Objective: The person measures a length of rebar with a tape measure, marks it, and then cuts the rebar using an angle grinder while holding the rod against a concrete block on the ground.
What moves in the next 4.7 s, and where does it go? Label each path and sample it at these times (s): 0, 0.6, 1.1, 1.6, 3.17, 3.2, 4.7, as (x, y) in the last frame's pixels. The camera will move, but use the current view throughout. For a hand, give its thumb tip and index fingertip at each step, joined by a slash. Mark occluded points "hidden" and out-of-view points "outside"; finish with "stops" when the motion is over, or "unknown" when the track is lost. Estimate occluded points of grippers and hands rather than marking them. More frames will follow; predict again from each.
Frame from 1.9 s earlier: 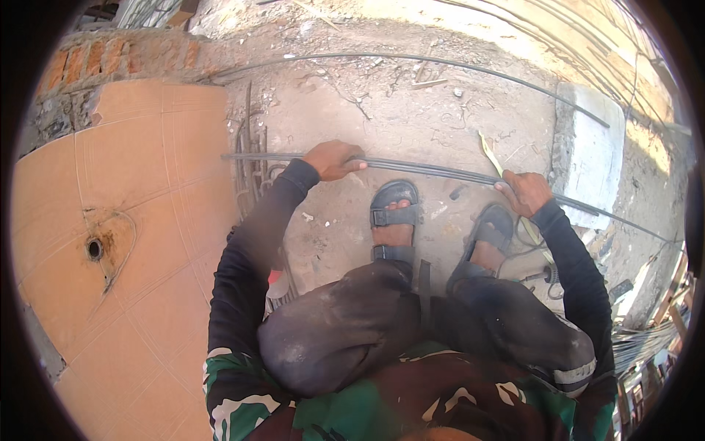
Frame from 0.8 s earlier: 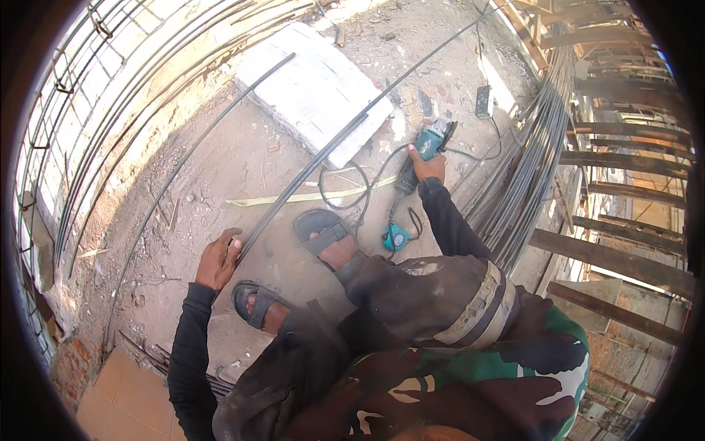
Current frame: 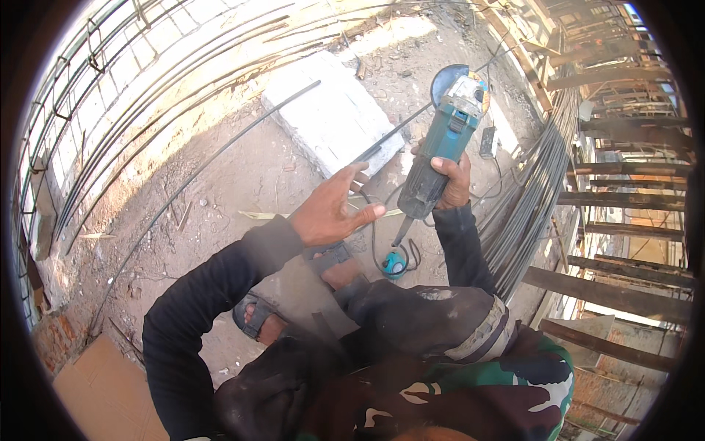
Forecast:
teal angle grinder: (446, 138) (489, 172) (484, 190) (486, 202) (473, 141) (472, 142) (434, 159)
long steel rebar rod: (372, 148) (372, 148) (372, 148) (372, 148) (295, 216) (302, 210) (312, 202)
left hand: (382, 212)/(367, 168) (452, 235)/(444, 192) (448, 247)/(444, 215) (450, 254)/(449, 240) (297, 222)/(280, 209) (292, 226)/(276, 217) (296, 221)/(288, 229)
right hand: (440, 163)/(436, 137) (491, 171)/(494, 160) (516, 201)/(480, 178) (513, 210)/(478, 178) (474, 152)/(470, 148) (467, 149)/(464, 143) (432, 177)/(435, 132)

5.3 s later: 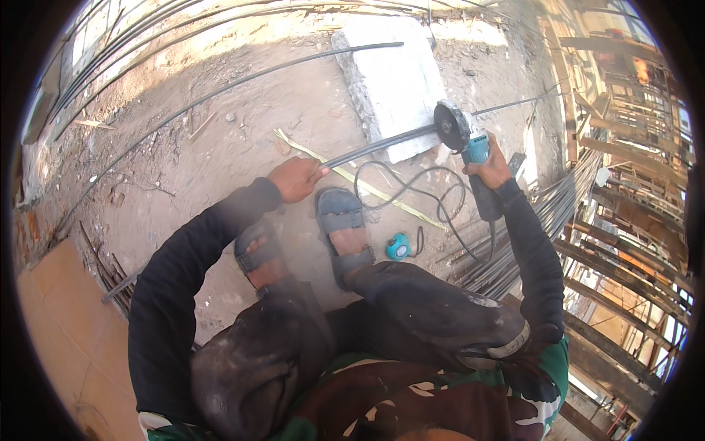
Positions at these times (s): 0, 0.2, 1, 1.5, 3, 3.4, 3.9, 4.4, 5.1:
teal angle grinder: (474, 154) (473, 152) (489, 164) (486, 163) (466, 158) (466, 157) (467, 154) (464, 148) (468, 153)
shorter steel rebar rod: (327, 168) (327, 167) (326, 168) (337, 165) (335, 181) stops
left hand: (327, 169)/(310, 176) (327, 168)/(311, 176) (328, 169)/(321, 159) (332, 169)/(319, 158) (335, 157)/(325, 167) stops
right hand: (466, 169)/(479, 132) (466, 168)/(479, 131) (482, 176)/(494, 149) (478, 172)/(489, 156) (456, 172)/(479, 143) (456, 171)/(478, 140) stops

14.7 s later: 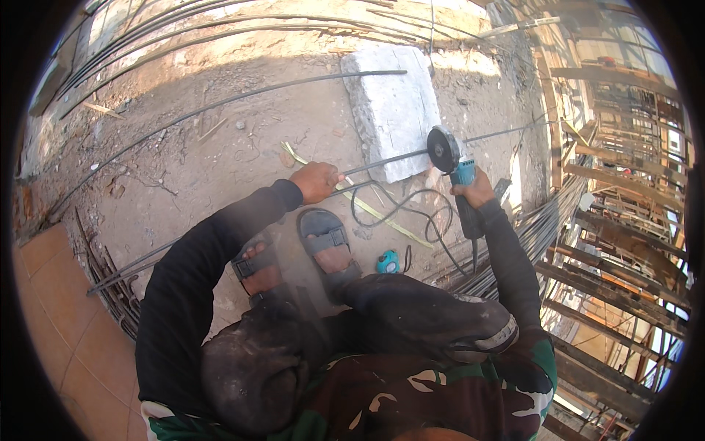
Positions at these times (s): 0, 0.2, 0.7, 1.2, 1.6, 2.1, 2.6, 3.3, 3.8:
teal angle grinder: (463, 174) (462, 172) (464, 173) (479, 185) (476, 204) (471, 221) (463, 211) (457, 232) (454, 217)
long steel rebar rod: (358, 169) (357, 169) (358, 168) (358, 170) (362, 167) (396, 142) (466, 87) (338, 134) (314, 141)
left hand: (344, 175)/(329, 181) (343, 176)/(328, 182) (343, 175)/(328, 181) (342, 176)/(327, 181) (343, 176)/(324, 180) (380, 147)/(352, 156) (460, 90)/(413, 100) (324, 138)/(306, 142) (305, 146)/(288, 149)
right hand: (454, 189)/(462, 172) (453, 187)/(462, 171) (457, 189)/(462, 172) (469, 194)/(487, 180) (470, 205)/(472, 198) (467, 221)/(465, 218) (461, 211)/(460, 207) (457, 227)/(451, 226) (459, 212)/(451, 211)

